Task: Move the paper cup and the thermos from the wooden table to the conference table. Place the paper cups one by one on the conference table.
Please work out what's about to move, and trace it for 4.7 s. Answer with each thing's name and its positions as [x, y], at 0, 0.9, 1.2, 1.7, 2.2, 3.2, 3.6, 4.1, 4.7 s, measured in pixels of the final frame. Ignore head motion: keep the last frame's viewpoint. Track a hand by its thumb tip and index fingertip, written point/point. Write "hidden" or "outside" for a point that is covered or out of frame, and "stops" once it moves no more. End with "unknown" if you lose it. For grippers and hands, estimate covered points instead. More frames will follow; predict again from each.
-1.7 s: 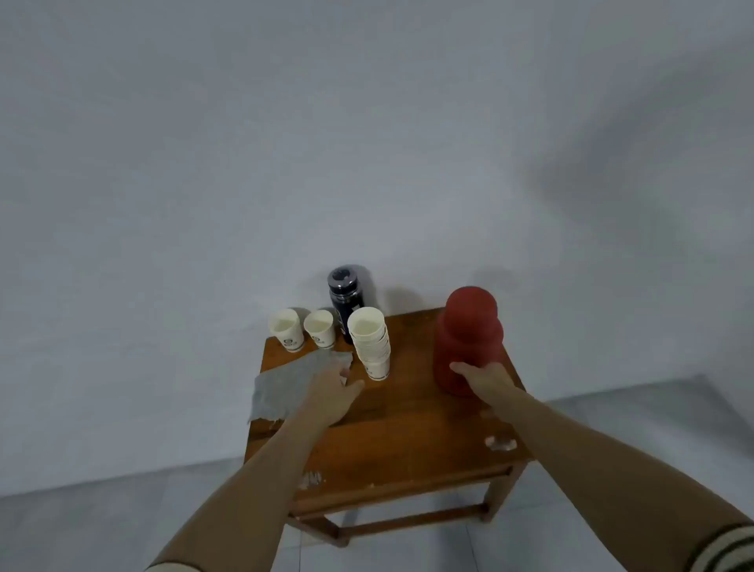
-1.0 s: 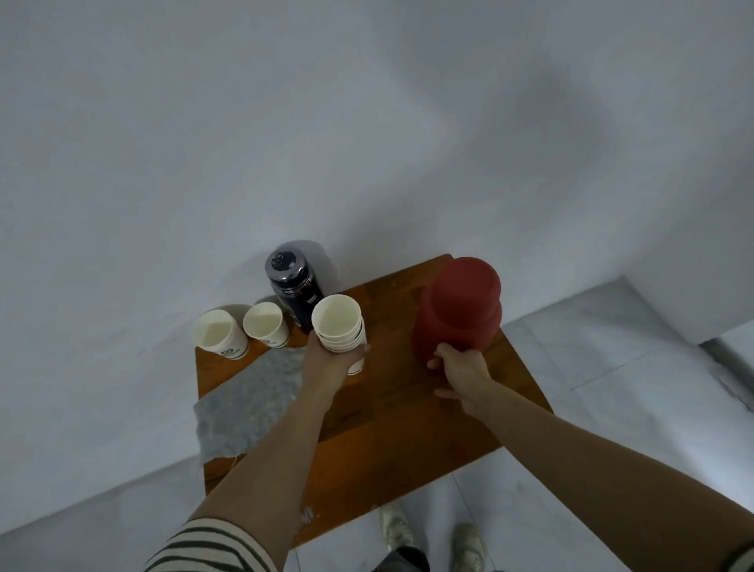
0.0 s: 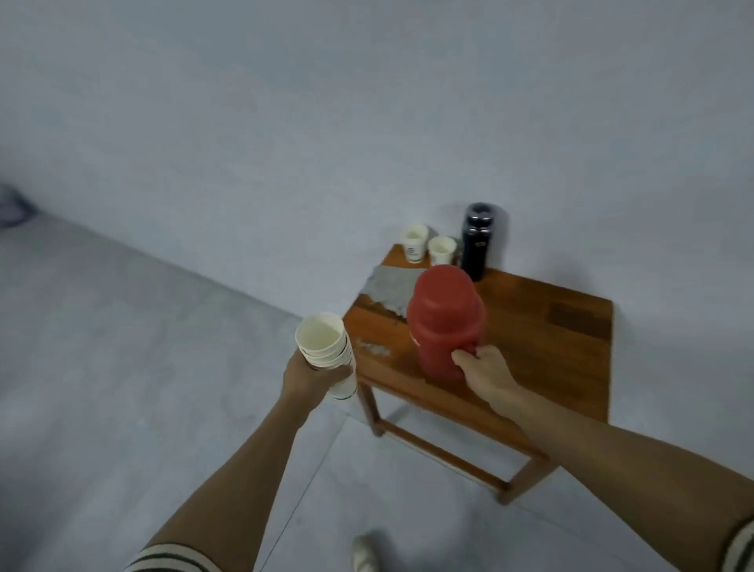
red thermos: [447, 330] outside outside hidden hidden hidden hidden hidden hidden
red thermos lid: [445, 294] outside hidden hidden hidden hidden hidden hidden hidden
right hand: [454, 355]/[461, 369] outside outside unknown

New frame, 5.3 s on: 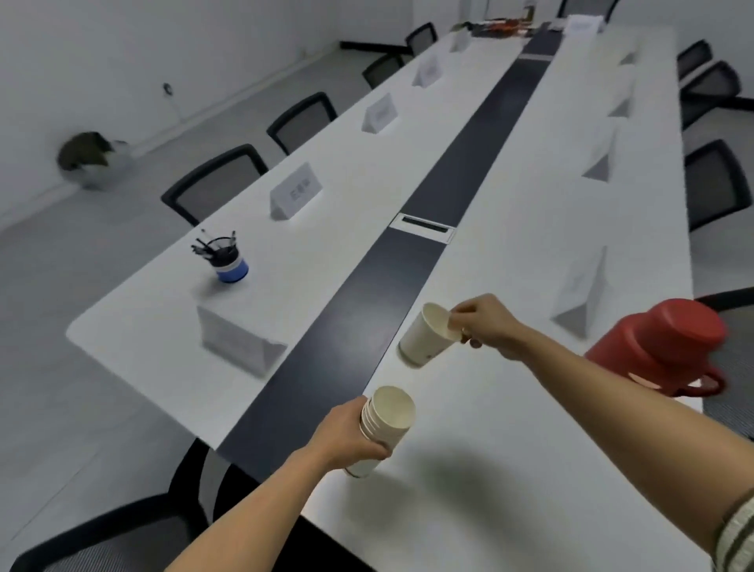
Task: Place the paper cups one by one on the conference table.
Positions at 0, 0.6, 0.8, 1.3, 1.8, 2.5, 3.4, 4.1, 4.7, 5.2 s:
stack of paper cups: [384, 422] [353, 363] [368, 357] [403, 372] [394, 378] [427, 382] [428, 402] [364, 393] [318, 394] [381, 373]
white paper cup: [428, 335] [416, 339] [411, 332] stops
white paper cup: hidden hidden hidden [430, 348] [467, 358] stops
white paper cup: hidden hidden hidden hidden hidden [441, 379] [540, 396] stops
white paper cup: hidden hidden hidden hidden hidden hidden hidden [400, 360] [377, 390] [378, 389]
left hand: [388, 454]/[381, 418] [352, 385]/[352, 360] [364, 379]/[368, 354] [401, 395]/[400, 371] [395, 401]/[394, 374] [422, 410]/[430, 377] [426, 436]/[428, 391] [365, 422]/[369, 384] [328, 423]/[315, 385] [379, 403]/[378, 364]
right hand: [458, 326]/[452, 334] [417, 333]/[427, 335] [414, 320]/[420, 325] [454, 342]/[448, 347] [481, 357]/[485, 357] [462, 373]/[455, 374] [539, 365]/[545, 362] [426, 357]/[419, 357] [383, 380]/[392, 379] [407, 370]/[405, 369]

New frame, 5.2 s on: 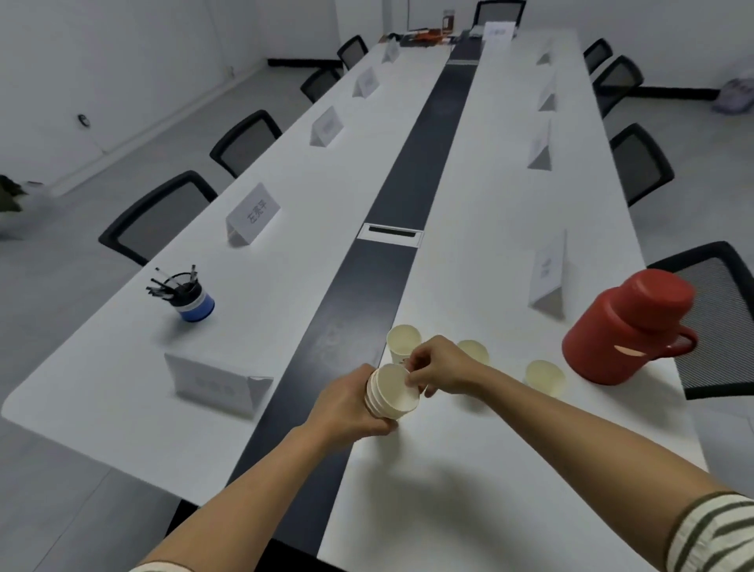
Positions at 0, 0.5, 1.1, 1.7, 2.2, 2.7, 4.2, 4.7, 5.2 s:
stack of paper cups: [390, 393] [373, 390] [403, 390] [451, 407] [466, 418] [442, 443] [378, 449] [364, 448] [402, 453]
white paper cup: [397, 388] [457, 410] [462, 428] stops
white paper cup: hidden hidden hidden [524, 369] [561, 452] stops
white paper cup: hidden hidden hidden hidden hidden [448, 433] [368, 489] stops
white paper cup: hidden hidden hidden hidden hidden hidden [390, 441] [457, 482] [462, 500]
left hand: [394, 425]/[384, 383] [399, 410]/[365, 374] [420, 427]/[401, 374] [482, 432]/[452, 381] [476, 458]/[463, 400] [449, 488]/[435, 433] [376, 494]/[373, 434] [370, 492]/[362, 429] [406, 496]/[401, 433]
right hand: [415, 383]/[413, 383] [481, 401]/[480, 405] [438, 369]/[447, 373] [555, 365]/[548, 365] [582, 450]/[581, 443] [467, 422]/[474, 430] [396, 440]/[405, 438] [485, 475]/[480, 477] [458, 435]/[469, 439]

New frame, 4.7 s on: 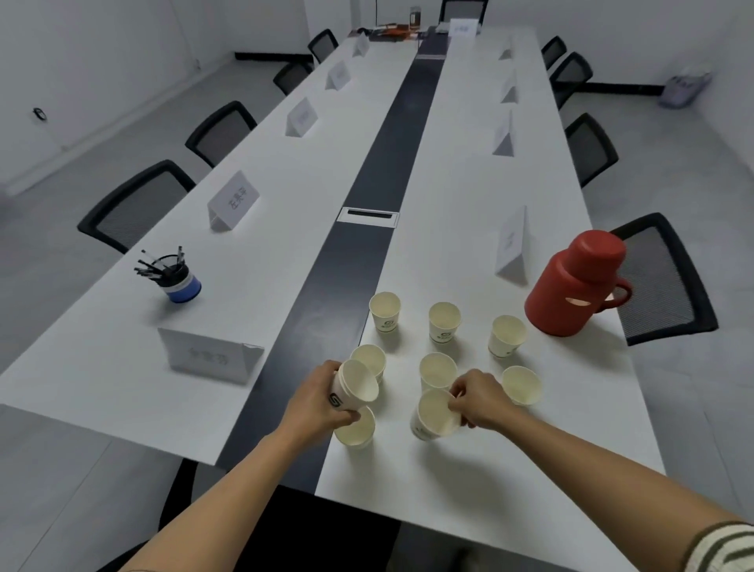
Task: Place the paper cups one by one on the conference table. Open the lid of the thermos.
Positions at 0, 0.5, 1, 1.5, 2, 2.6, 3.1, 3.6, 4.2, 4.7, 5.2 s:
red thermos lid: [595, 255] [595, 255] [595, 255] [595, 255] [595, 255] [595, 255] [595, 255] [595, 255] [595, 255] [586, 256] [584, 272]
stack of paper cups: [353, 386] [386, 387] [438, 382] hidden hidden hidden hidden hidden hidden hidden hidden
white paper cup: [435, 415] [440, 433] stops
white paper cup: hidden hidden [450, 379] [521, 454] stops
white paper cup: hidden hidden hidden [426, 385] [494, 420] [625, 473] [631, 483] stops
left hand: [360, 419]/[350, 372] [391, 420]/[384, 371] [437, 416]/[435, 368] [429, 416]/[426, 369] [496, 459]/[498, 400] [565, 445]/[552, 400] [585, 412]/[570, 385] [624, 332]/[611, 319] [623, 325]/[582, 322] [611, 286]/[588, 274] [607, 311]/[582, 302]
right hand: [458, 405]/[454, 408] [433, 370]/[443, 374] [470, 385]/[467, 381] [547, 456]/[541, 450] [529, 416]/[535, 426] [662, 472]/[660, 472] [667, 436]/[681, 444] [701, 345]/[710, 350] [635, 235]/[623, 237] [573, 237]/[572, 253] [592, 252]/[599, 264]

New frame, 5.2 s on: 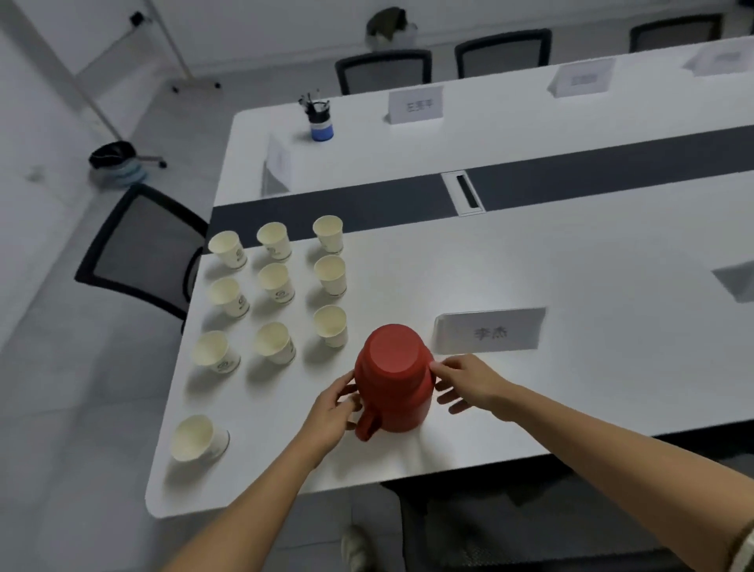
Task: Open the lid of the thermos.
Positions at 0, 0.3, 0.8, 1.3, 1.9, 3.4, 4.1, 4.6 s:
red thermos lid: [394, 356] [388, 358] [375, 359] [372, 364] [373, 358] [380, 357] [374, 363] [376, 336]
left hand: [354, 395]/[361, 368] [374, 436]/[362, 381] [353, 423]/[356, 375] [351, 417]/[354, 372] stops
right hand: [428, 360]/[434, 387] [384, 326]/[391, 317] [359, 380]/[381, 323] [364, 384]/[368, 324] [357, 380]/[364, 321] [363, 379]/[377, 314] [376, 400]/[357, 333] [393, 357]/[363, 297]

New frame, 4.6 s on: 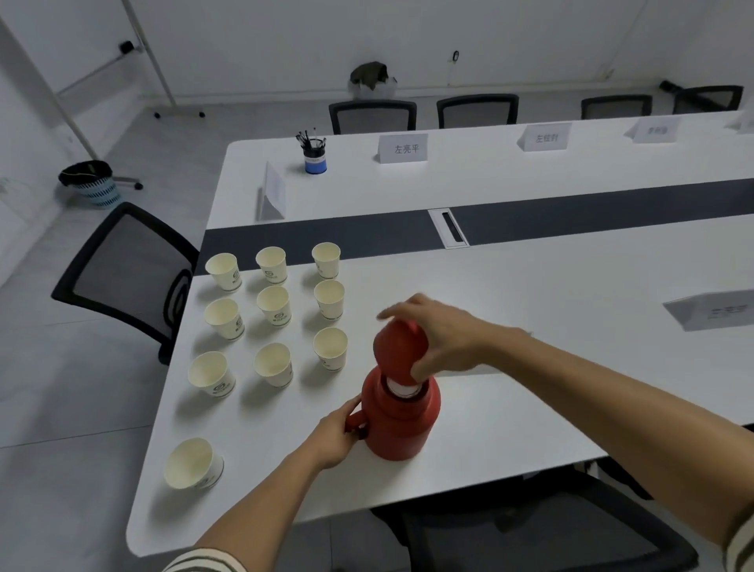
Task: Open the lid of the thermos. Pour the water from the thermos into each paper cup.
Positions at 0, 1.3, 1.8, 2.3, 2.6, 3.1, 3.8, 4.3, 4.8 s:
red thermos: [398, 415] [399, 413] [398, 414] [399, 412] [399, 411] [400, 409] [383, 400] stops
red thermos lid: [399, 349] [469, 411] stops
white thermos stopper: [403, 387] [403, 387] [405, 377] [446, 339] [471, 398] [468, 414] hidden hidden hidden
left hand: [354, 434]/[369, 397] [346, 438]/[367, 409] [352, 435]/[366, 402] [351, 434]/[367, 402] [347, 435]/[365, 406] [348, 437]/[366, 414] [114, 442]/[134, 412] [37, 370]/[59, 354] [86, 288]/[107, 280]
right hand: [412, 370]/[382, 315] [414, 368]/[425, 359] [400, 379]/[412, 371] [450, 342]/[450, 327] [473, 398]/[474, 383] [463, 396]/[469, 391] [216, 352]/[234, 337] [146, 320]/[167, 310] [180, 279]/[202, 276]

